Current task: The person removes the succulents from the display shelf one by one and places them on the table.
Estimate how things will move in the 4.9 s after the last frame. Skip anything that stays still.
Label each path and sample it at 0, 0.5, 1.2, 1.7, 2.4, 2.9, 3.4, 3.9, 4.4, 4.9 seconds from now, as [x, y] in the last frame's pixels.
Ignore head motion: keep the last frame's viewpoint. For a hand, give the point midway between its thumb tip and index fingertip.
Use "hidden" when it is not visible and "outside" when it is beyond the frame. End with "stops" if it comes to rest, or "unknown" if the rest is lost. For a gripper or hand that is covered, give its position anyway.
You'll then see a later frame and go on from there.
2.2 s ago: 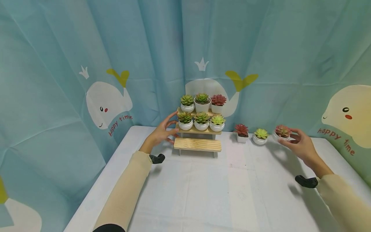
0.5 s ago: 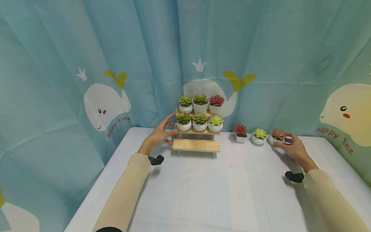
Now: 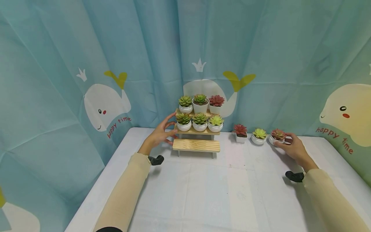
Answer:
right hand: [280, 138] [282, 136] [287, 128] [283, 125] [268, 121] [253, 118] [239, 120] [226, 122] [220, 123] [217, 123]

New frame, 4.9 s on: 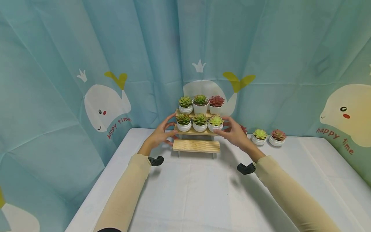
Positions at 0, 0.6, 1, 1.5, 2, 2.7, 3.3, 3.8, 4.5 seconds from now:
light green succulent in round white pot: [216, 124] [216, 124] [216, 124] [215, 124] [216, 125] [223, 123] [233, 128] [241, 138] [243, 148]
right hand: [218, 124] [217, 124] [217, 124] [218, 123] [217, 125] [225, 123] [235, 129] [244, 138] [244, 148]

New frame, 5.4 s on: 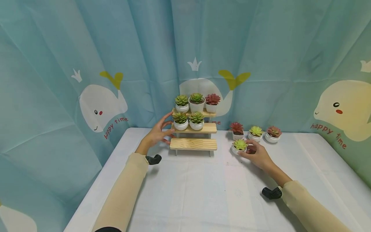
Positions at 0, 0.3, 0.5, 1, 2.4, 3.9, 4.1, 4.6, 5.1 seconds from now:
right hand: [241, 148] [242, 148] [241, 148] [243, 146] [249, 136] [208, 122] [204, 122] [199, 121] [197, 122]

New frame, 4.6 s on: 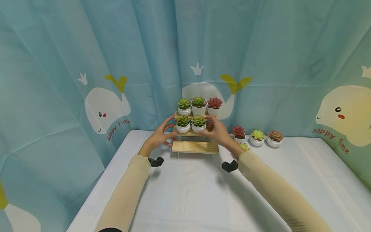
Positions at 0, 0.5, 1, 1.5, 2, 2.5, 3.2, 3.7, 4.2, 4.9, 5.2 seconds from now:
green red-tipped succulent in round white pot: [198, 124] [198, 124] [198, 124] [198, 124] [199, 125] [202, 122] [213, 125] [227, 129] [244, 134] [264, 141] [264, 145]
right hand: [201, 124] [199, 125] [199, 126] [198, 126] [199, 125] [202, 123] [214, 125] [228, 129] [246, 134] [265, 142] [265, 145]

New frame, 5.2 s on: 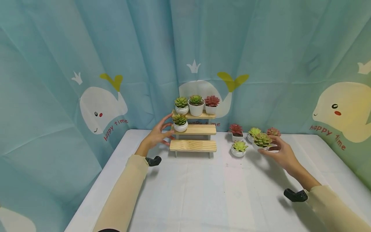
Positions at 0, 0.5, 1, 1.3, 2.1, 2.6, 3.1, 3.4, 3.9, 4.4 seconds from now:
right hand: [263, 143] [261, 147] [261, 149] [261, 149] [260, 149] [261, 148] [264, 144] [266, 140] [265, 132] [253, 122]

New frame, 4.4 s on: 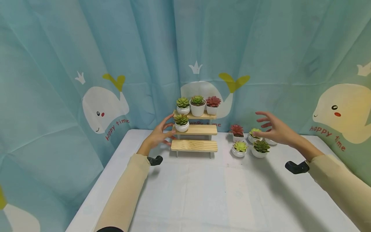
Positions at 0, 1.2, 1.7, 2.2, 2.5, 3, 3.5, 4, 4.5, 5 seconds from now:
right hand: [254, 123] [210, 117] [198, 119] [188, 121] [185, 123] [183, 123] [184, 123] [183, 123] [184, 123] [185, 120]

